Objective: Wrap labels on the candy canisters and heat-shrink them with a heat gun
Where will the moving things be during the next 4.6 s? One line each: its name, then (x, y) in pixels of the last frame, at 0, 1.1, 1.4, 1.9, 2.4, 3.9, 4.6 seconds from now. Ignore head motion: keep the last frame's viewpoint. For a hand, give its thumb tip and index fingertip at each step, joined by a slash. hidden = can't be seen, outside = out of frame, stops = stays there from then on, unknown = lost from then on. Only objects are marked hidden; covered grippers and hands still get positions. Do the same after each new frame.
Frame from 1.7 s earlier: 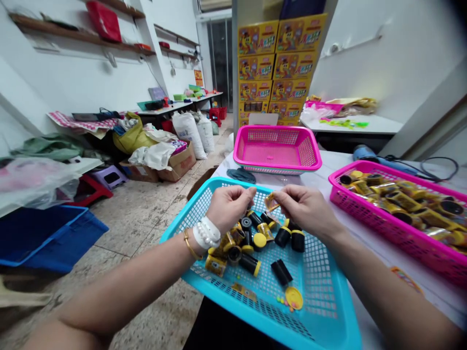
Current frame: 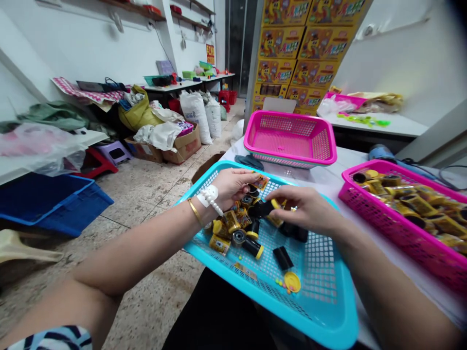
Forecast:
black candy canister with yellow cap: (266, 208) (281, 185) (287, 183) (289, 181) (288, 181) (270, 186) (272, 182)
left hand: (263, 177)/(263, 179) (265, 175)/(268, 179) (267, 175)/(269, 180) (266, 173)/(268, 179) (264, 174)/(267, 178) (279, 184)/(272, 182) (280, 186)/(273, 180)
right hand: (274, 213)/(268, 204) (279, 193)/(282, 181) (282, 191)/(289, 180) (286, 187)/(291, 174) (293, 183)/(292, 176) (277, 200)/(276, 181) (282, 193)/(278, 178)

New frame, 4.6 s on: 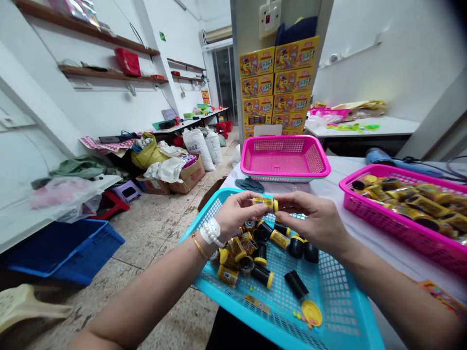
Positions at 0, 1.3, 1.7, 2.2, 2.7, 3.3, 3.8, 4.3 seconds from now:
yellow printed label sleeve: (263, 204) (266, 200) (265, 206) (266, 206) (267, 201) (277, 210) (273, 209) (270, 209)
black candy canister with yellow cap: (266, 204) (268, 200) (267, 206) (269, 206) (269, 201) (276, 210) (273, 209) (270, 209)
left hand: (273, 208)/(268, 202) (276, 203)/(270, 200) (267, 197)/(265, 207) (275, 213)/(276, 203) (275, 201)/(268, 199) (278, 221)/(275, 215) (277, 221)/(274, 208) (273, 218)/(268, 209)
right hand: (278, 214)/(271, 200) (279, 207)/(275, 192) (278, 211)/(271, 198) (277, 209)/(273, 201) (277, 205)/(273, 198) (279, 200)/(275, 211) (277, 203)/(273, 199) (277, 202)/(271, 205)

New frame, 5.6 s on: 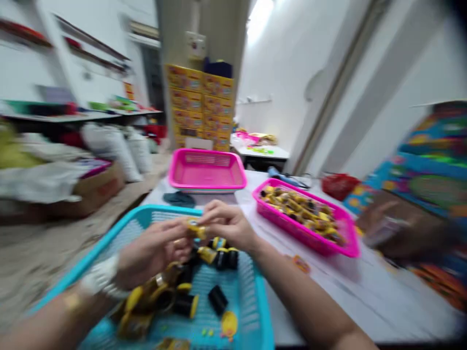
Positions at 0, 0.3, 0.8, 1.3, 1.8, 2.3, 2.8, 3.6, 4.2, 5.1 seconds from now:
yellow printed label sleeve: (193, 229) (188, 241) hidden hidden hidden hidden hidden hidden hidden hidden
black candy canister with yellow cap: (195, 230) (189, 242) hidden hidden hidden hidden hidden hidden hidden hidden
yellow printed label sleeve: hidden hidden (219, 234) (219, 234) (215, 234) (212, 234) (210, 234) (215, 241) (188, 232) (189, 233)
left hand: (189, 232)/(195, 231) (187, 230)/(190, 239) unknown
right hand: (197, 235)/(194, 224) (199, 246)/(196, 234) (238, 197)/(230, 187) (284, 175)/(274, 167) (207, 260)/(199, 256) (205, 250)/(203, 250) (218, 231)/(217, 230) (220, 241)/(219, 244) (202, 230)/(198, 230) (192, 227)/(196, 235)

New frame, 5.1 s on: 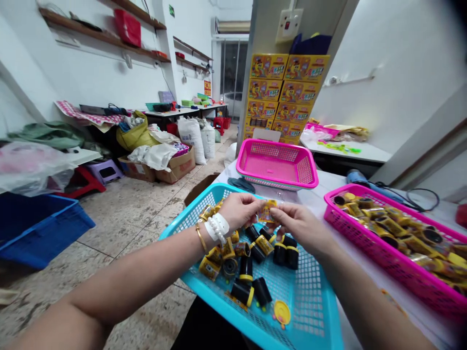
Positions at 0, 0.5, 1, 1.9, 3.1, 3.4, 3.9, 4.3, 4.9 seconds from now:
yellow printed label sleeve: (268, 211) (280, 200) (281, 200) (275, 206) (261, 208) (260, 204) (260, 207) (264, 208) (259, 201)
black candy canister: (261, 292) (261, 292) (261, 292) (261, 292) (261, 292) (261, 292) (256, 298) (252, 303) (264, 280)
left hand: (268, 200)/(260, 210) (266, 193)/(259, 200) (267, 192)/(263, 200) (271, 199)/(265, 201) (266, 202)/(263, 205) (265, 199)/(264, 201) (263, 196)/(261, 202) (266, 200)/(264, 205) (260, 195)/(260, 197)
right hand: (271, 207)/(268, 216) (280, 196)/(276, 211) (283, 195)/(282, 217) (278, 202)/(278, 221) (271, 284)/(249, 278) (274, 260)/(256, 253) (254, 304)/(225, 307) (258, 298)/(262, 314) (266, 256)/(266, 261)

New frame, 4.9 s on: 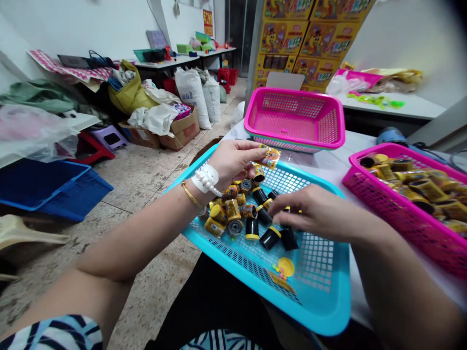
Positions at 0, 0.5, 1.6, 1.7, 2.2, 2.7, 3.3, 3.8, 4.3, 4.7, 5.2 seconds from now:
yellow printed label sleeve: (269, 157) (266, 157) (269, 157) (265, 155) (262, 153) (263, 152) (261, 144) (264, 143) (270, 143) (271, 143) (267, 147)
black candy canister with yellow cap: hidden hidden hidden hidden hidden hidden (289, 136) (285, 140) (288, 139) (289, 140) (280, 146)
left hand: (271, 151)/(271, 153) (270, 153)/(267, 156) (269, 152)/(267, 155) (266, 151)/(264, 153) (261, 146)/(259, 148) (263, 148)/(262, 151) (256, 145)/(258, 145) (258, 140)/(259, 142) (265, 144)/(273, 144) (264, 139)/(260, 142) (272, 145)/(265, 149)
right hand: (273, 217)/(272, 222) (290, 231)/(275, 220) (280, 226)/(269, 204) (279, 222)/(274, 204) (260, 194)/(261, 191) (254, 196)/(255, 190) (297, 135)/(292, 134) (297, 131)/(291, 139) (296, 133)/(299, 132) (290, 142)/(298, 134) (279, 155)/(283, 136)

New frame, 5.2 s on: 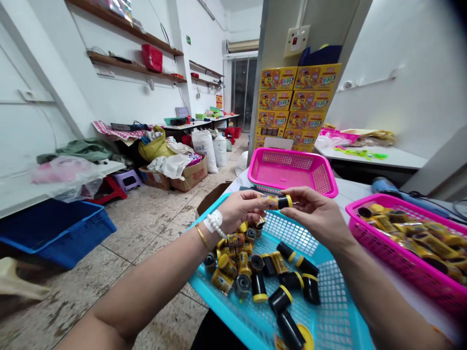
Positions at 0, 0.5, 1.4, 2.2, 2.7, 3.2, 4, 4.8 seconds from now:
yellow printed label sleeve: (271, 202) (264, 206) (265, 211) (272, 207) (273, 215) (277, 212) (275, 216) (278, 216)
black candy canister with yellow cap: (281, 202) (274, 208) (268, 211) (272, 207) (275, 216) (280, 214) stops
left hand: (274, 202)/(269, 202) (276, 208)/(273, 205) (283, 212)/(274, 208) (271, 199)/(269, 199) (279, 201)/(273, 218) (278, 204)/(279, 216) (278, 204)/(282, 219) (277, 200)/(280, 219)
right hand: (281, 210)/(283, 194) (276, 212)/(276, 202) (276, 219)/(275, 211) (275, 217)/(279, 207) (277, 215)/(280, 216) (286, 220)/(287, 210) (284, 221)/(280, 210) (281, 218)/(280, 211)

